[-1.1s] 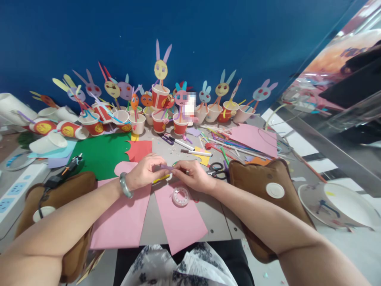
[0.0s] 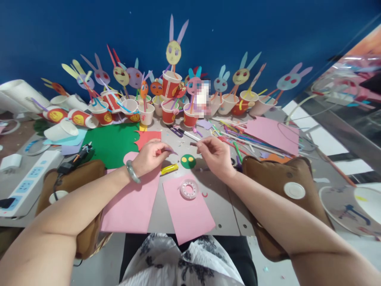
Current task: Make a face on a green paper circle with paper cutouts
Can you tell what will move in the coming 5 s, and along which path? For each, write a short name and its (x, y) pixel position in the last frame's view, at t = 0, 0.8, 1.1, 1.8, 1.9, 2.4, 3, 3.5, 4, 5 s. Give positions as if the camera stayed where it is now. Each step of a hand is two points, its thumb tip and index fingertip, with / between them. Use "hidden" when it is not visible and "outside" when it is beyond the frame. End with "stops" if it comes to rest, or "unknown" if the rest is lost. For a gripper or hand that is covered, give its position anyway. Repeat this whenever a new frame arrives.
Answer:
small purple paper cutout: (170, 150) (171, 151) (168, 152) (160, 150) (159, 151) (147, 161) (148, 153) (155, 148) (172, 149) (174, 148)
large folded pink paper sheet: (131, 203) (131, 203) (131, 203) (129, 197) (129, 197) (119, 200) (124, 199) (134, 196) (128, 204) (128, 204)
yellow glue stick: (170, 169) (170, 169) (170, 169) (170, 169) (170, 169) (170, 169) (170, 169) (169, 185) (154, 173) (154, 173)
left hand: (171, 152)/(173, 154) (170, 153)/(169, 155) (165, 153)/(165, 155) (161, 153)/(156, 154) (161, 155)/(156, 155) (149, 167)/(146, 164) (151, 158)/(145, 157) (152, 148)/(151, 151) (174, 152)/(169, 154) (172, 145)/(169, 152)
right hand: (195, 146)/(195, 150) (217, 127)/(217, 131) (213, 128)/(216, 132) (192, 149)/(192, 151) (189, 152)/(189, 153) (177, 175)/(171, 160) (165, 175)/(157, 160) (164, 180)/(158, 162) (169, 154)/(172, 151) (174, 148)/(178, 153)

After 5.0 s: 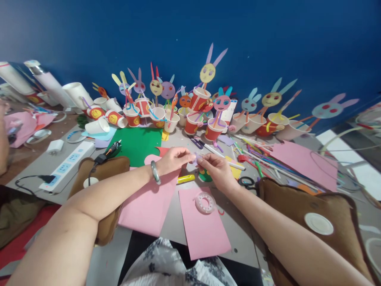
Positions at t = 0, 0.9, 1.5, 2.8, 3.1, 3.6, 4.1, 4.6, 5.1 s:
left hand: (196, 156)/(191, 161) (195, 159)/(192, 158) (190, 158)/(190, 156) (196, 159)/(191, 159) (196, 160)/(190, 160) (195, 163)/(191, 151) (199, 160)/(193, 161) (195, 161)/(193, 161) (196, 159)/(194, 156)

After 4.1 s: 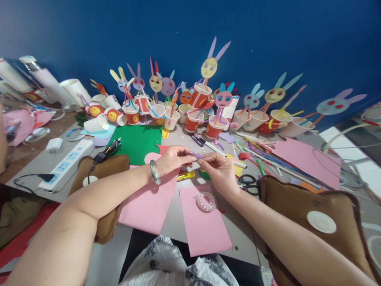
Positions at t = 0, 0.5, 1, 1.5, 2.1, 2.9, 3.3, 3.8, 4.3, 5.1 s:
small purple paper cutout: (197, 156) (196, 156) (197, 158) (197, 158) (196, 158) (196, 158) (196, 159) (196, 160) (194, 164) (190, 153)
left hand: (199, 158)/(193, 159) (196, 159)/(194, 159) (196, 157)/(195, 154) (196, 159)/(192, 157) (194, 158)/(186, 156) (196, 156)/(191, 160) (194, 158)/(192, 161) (198, 163)/(193, 164) (198, 157)/(192, 163) (196, 157)/(187, 157)
right hand: (198, 159)/(202, 164) (196, 159)/(201, 162) (198, 161)/(201, 165) (198, 160)/(201, 163) (198, 159)/(200, 163) (196, 160)/(197, 166) (197, 162)/(198, 168) (193, 163)/(198, 169) (192, 165)/(197, 171) (211, 162)/(210, 165)

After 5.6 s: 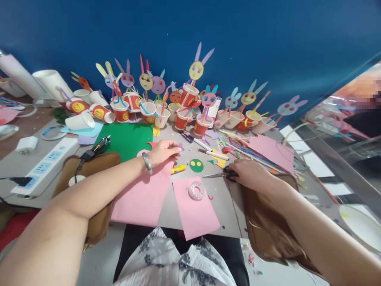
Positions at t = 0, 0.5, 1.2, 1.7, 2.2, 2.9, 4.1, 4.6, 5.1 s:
black-handled scissors: (223, 174) (224, 168) (219, 164) (227, 166) (232, 140) (207, 147) (210, 150) (202, 148) (195, 157)
right hand: (235, 176)/(231, 174) (246, 164)/(246, 170) (228, 168)/(227, 169) (255, 159)/(252, 164) (229, 153)/(223, 148) (207, 158)/(206, 159) (205, 163)/(202, 155) (203, 160)/(204, 155) (200, 160)/(199, 159)

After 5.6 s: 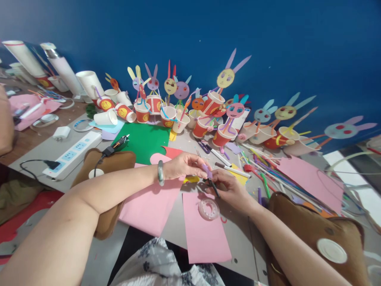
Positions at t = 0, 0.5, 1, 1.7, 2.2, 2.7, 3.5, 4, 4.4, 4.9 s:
small purple paper cutout: (207, 170) (200, 152) (199, 154) (199, 154) (198, 154) (196, 152) (198, 155) (197, 155) (196, 154) (205, 175)
black-handled scissors: (211, 181) (214, 173) (209, 175) (208, 174) (208, 174) (216, 174) (211, 176) (211, 175) (218, 168) (217, 172)
left hand: (211, 176)/(204, 170) (204, 152)/(196, 153) (205, 156)/(197, 157) (204, 157)/(199, 158) (206, 155)/(199, 158) (199, 155)/(196, 153) (198, 157)/(197, 159) (197, 157)/(197, 158) (198, 157)/(198, 155) (205, 176)/(207, 177)
right hand: (205, 186)/(210, 186) (209, 182)/(210, 177) (207, 186)/(209, 184) (206, 187)/(212, 186) (206, 183)/(213, 187) (211, 181)/(217, 181) (207, 184)/(217, 187) (208, 182)/(217, 186) (214, 175)/(215, 183) (212, 178)/(215, 182)

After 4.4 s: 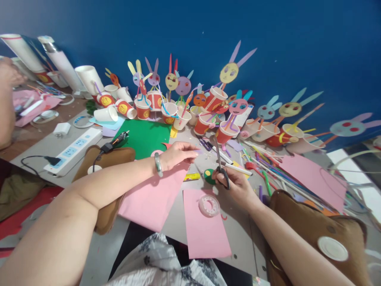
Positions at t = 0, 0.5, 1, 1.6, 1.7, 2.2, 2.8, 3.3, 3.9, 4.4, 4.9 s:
small purple paper cutout: (197, 151) (206, 172) (208, 175) (211, 170) (212, 172) (205, 158) (198, 144) stops
black-handled scissors: (220, 165) (219, 169) (213, 173) (222, 168) (222, 169) (225, 168) (218, 180) stops
left hand: (199, 154)/(199, 152) (206, 173)/(208, 174) (209, 178)/(212, 181) (219, 176)/(210, 174) (218, 175)/(210, 174) (212, 159)/(203, 162) (201, 141)/(194, 146) stops
right hand: (216, 172)/(216, 180) (214, 176)/(217, 179) (211, 179)/(217, 184) (214, 174)/(218, 179) (213, 175)/(217, 180) (218, 177)/(218, 180) (228, 191)/(218, 196) stops

